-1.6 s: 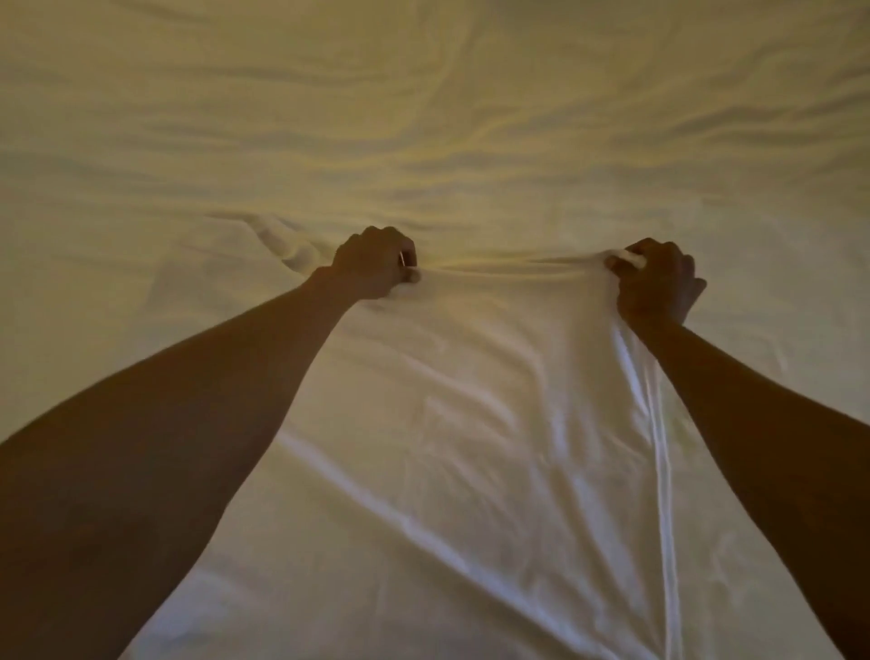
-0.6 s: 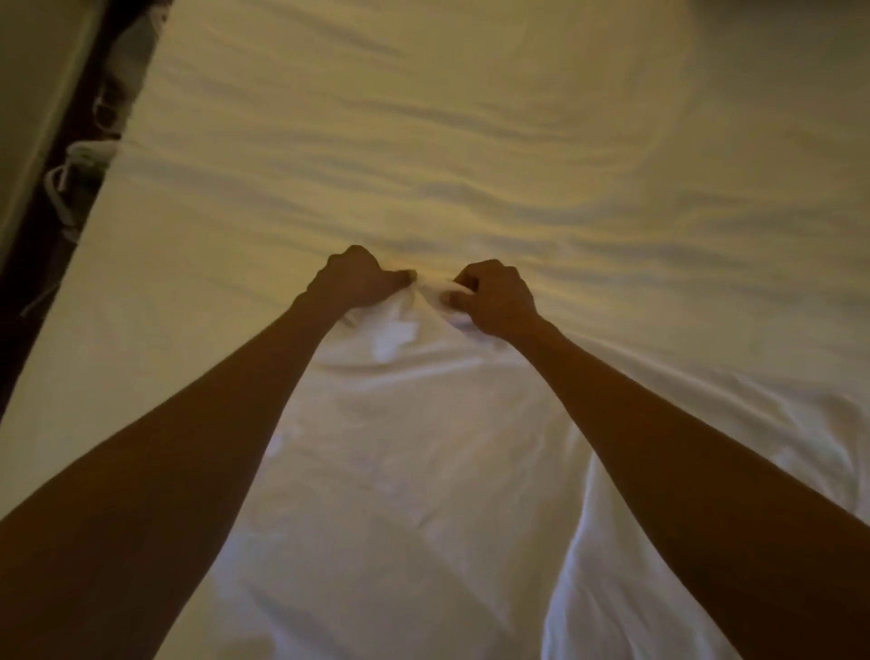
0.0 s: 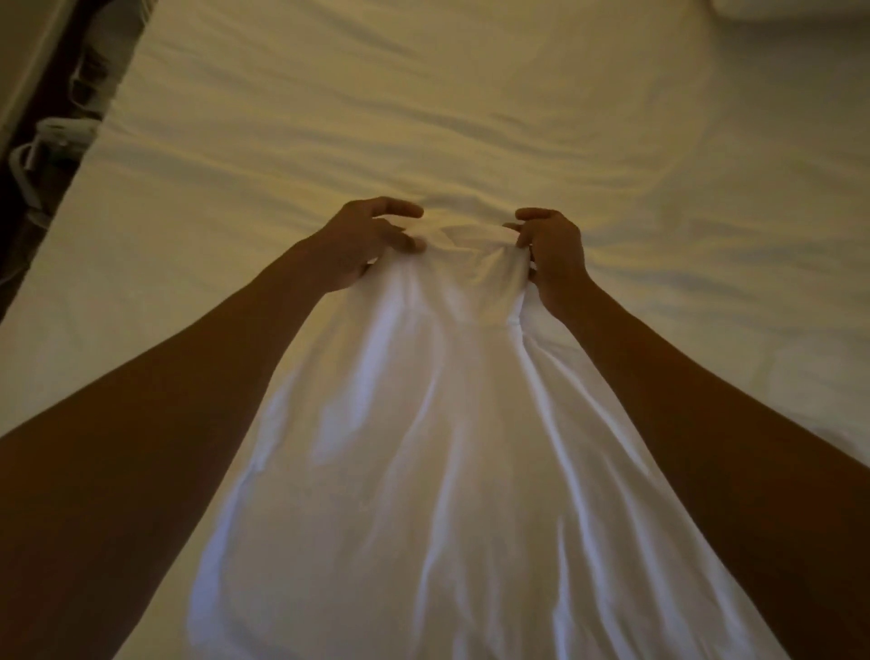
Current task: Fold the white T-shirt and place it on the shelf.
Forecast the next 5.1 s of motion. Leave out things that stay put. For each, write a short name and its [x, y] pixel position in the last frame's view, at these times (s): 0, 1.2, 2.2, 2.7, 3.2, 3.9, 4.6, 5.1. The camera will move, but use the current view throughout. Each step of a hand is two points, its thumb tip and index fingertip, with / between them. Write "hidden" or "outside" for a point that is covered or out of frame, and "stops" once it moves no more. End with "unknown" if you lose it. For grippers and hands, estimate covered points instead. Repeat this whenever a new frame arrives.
white T-shirt with colorful print: [489, 504] [493, 478] [518, 482] [513, 482] [516, 520] [552, 640] outside outside
left hand: [421, 250]/[423, 219] [432, 223]/[420, 178] [435, 203]/[459, 179] [450, 195]/[464, 158] [495, 262]/[500, 224] [465, 301]/[443, 279] [377, 642]/[388, 618] [293, 548]/[288, 548]
right hand: [519, 244]/[511, 219] [451, 203]/[471, 221] [514, 235]/[538, 262] [553, 234]/[574, 235] [665, 416]/[687, 392] [772, 452]/[792, 450] outside [494, 656]/[504, 590]

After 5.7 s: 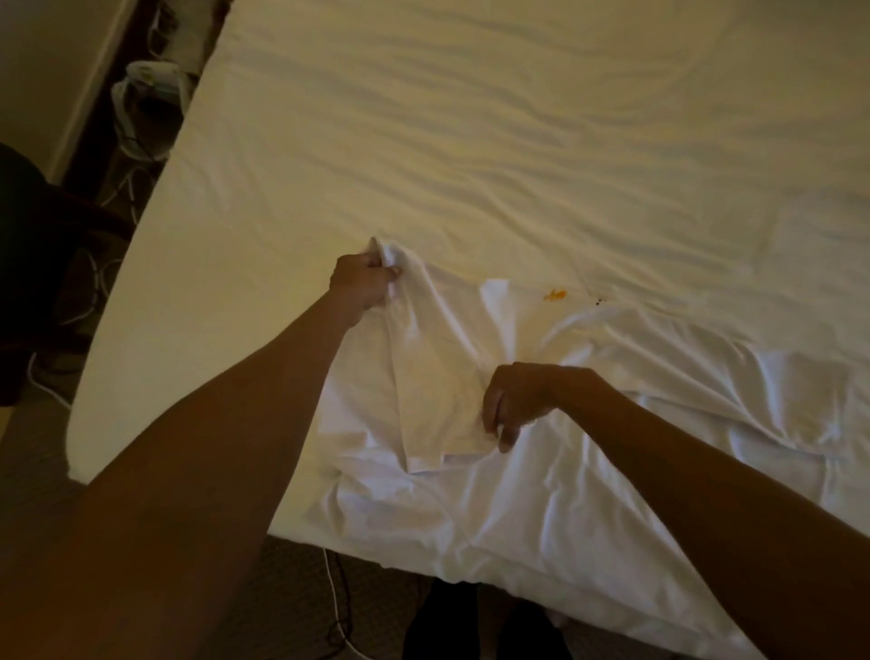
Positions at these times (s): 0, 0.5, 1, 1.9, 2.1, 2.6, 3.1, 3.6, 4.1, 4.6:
white T-shirt with colorful print: [564, 449] [558, 440] [553, 433] [572, 423] [596, 437] [591, 432] [602, 441] [590, 438] [573, 433] [560, 437]
left hand: [402, 268]/[392, 273] [369, 255]/[368, 267] [370, 241]/[359, 247] [608, 330]/[618, 295] [677, 340]/[669, 331] [736, 426]/[716, 395] [731, 432]/[722, 422] [429, 428]/[455, 404] [373, 334]/[410, 304] [383, 313]/[392, 287]
right hand: [500, 454]/[486, 434] [502, 298]/[521, 285] [533, 296]/[549, 282] [809, 370]/[834, 361] [833, 361]/[839, 363] [776, 428]/[788, 412] [834, 466]/[826, 448] [545, 462]/[540, 432] [411, 449]/[413, 411] [559, 308]/[541, 309]

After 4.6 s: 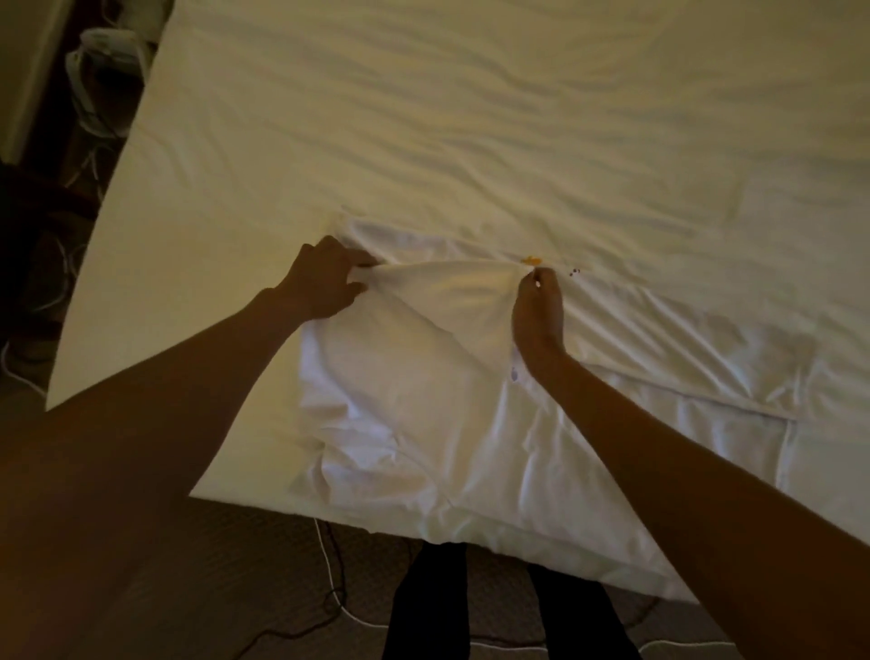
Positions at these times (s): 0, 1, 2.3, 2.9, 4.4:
white T-shirt with colorful print: [537, 401] [542, 402] [556, 435] [554, 447] [574, 361]
left hand: [360, 286]/[369, 261] [498, 322]/[493, 306] [345, 505]/[341, 518] [341, 544]/[329, 561] [393, 255]/[388, 260]
right hand: [533, 275]/[516, 277] [523, 328]/[535, 321] [706, 574]/[694, 592] [719, 590]/[719, 607] [771, 370]/[770, 381]

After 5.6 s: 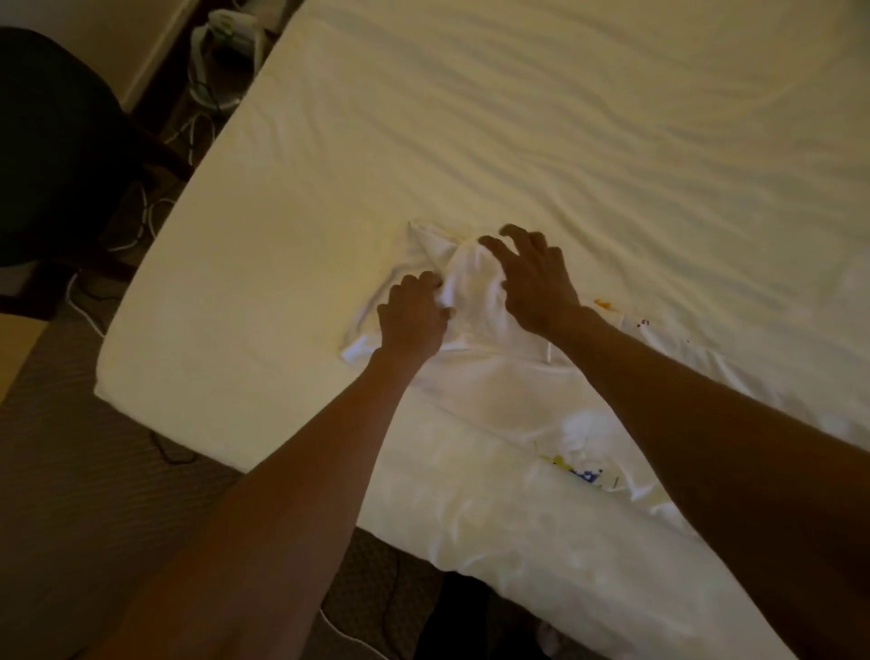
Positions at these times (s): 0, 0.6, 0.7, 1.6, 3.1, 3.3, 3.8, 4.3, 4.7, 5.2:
white T-shirt with colorful print: [571, 381] [575, 384] [575, 380] [604, 401] [662, 418] [670, 421] [690, 438] [605, 397] [508, 365] [454, 340]
left hand: [453, 307]/[436, 283] [418, 322]/[403, 313] [408, 324]/[408, 313] [427, 389]/[437, 357] [838, 610]/[851, 575] [848, 609]/outside outside [685, 452]/[690, 428] [435, 371]/[439, 353] [339, 332]/[324, 323]
right hand: [511, 286]/[489, 237] [498, 288]/[503, 274] [514, 323]/[513, 306] [517, 439]/[530, 424] outside outside outside [710, 332]/[744, 325] [480, 265]/[522, 245] [411, 226]/[436, 207]

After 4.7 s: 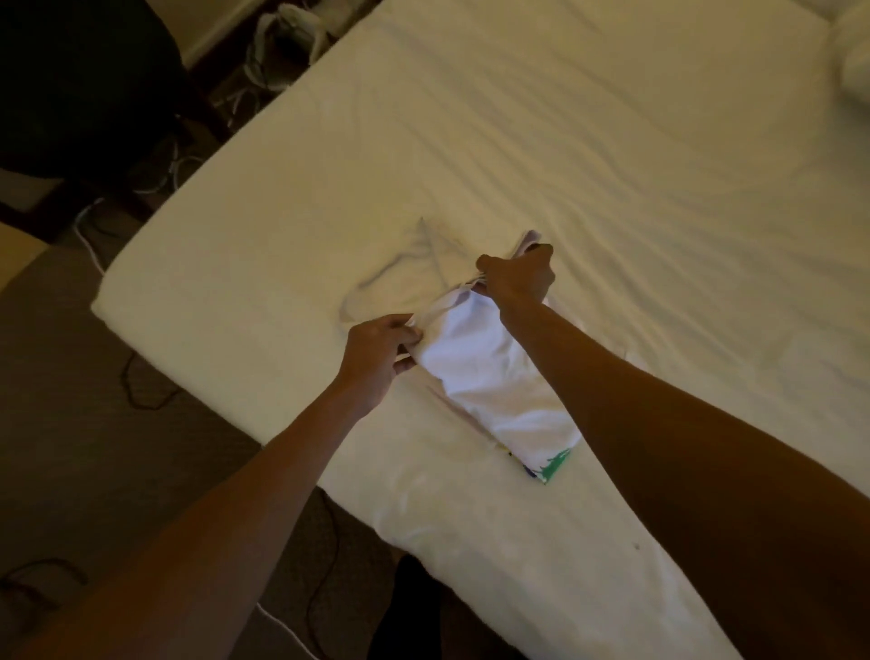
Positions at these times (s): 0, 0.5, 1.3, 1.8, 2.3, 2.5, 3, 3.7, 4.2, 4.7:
white T-shirt with colorful print: [483, 354] [439, 327] [407, 284] [443, 258] [558, 469] [592, 489] [597, 494] [636, 514] outside hidden
left hand: [417, 342]/[424, 326] [338, 295]/[325, 286] [310, 241]/[313, 244] [387, 305]/[393, 296] [666, 587]/[636, 609] [700, 599]/[667, 583] [689, 499]/[710, 430] [732, 476]/[707, 465] unknown
right hand: [476, 261]/[516, 253] [422, 218]/[448, 208] [399, 153]/[427, 188] [545, 116]/[524, 193] [685, 444]/[669, 450] [744, 492]/[706, 495] [644, 570]/[657, 619] [699, 581]/[681, 581] outside unknown

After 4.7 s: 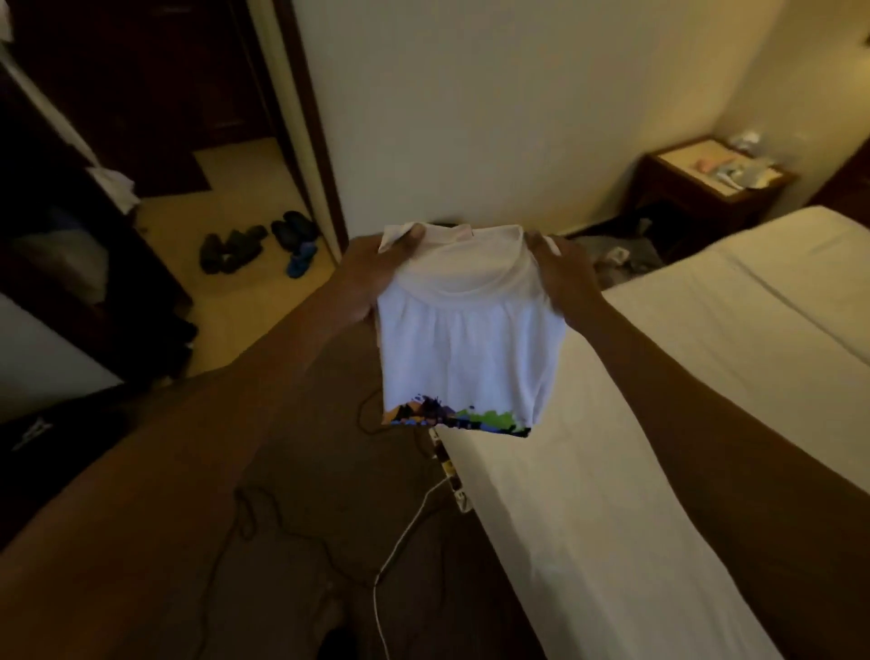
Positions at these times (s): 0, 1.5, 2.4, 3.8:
white T-shirt with colorful print: [466, 331] [142, 58] [136, 14] outside
left hand: [420, 228]/[424, 249] outside outside outside
right hand: [533, 232]/[528, 263] outside outside outside

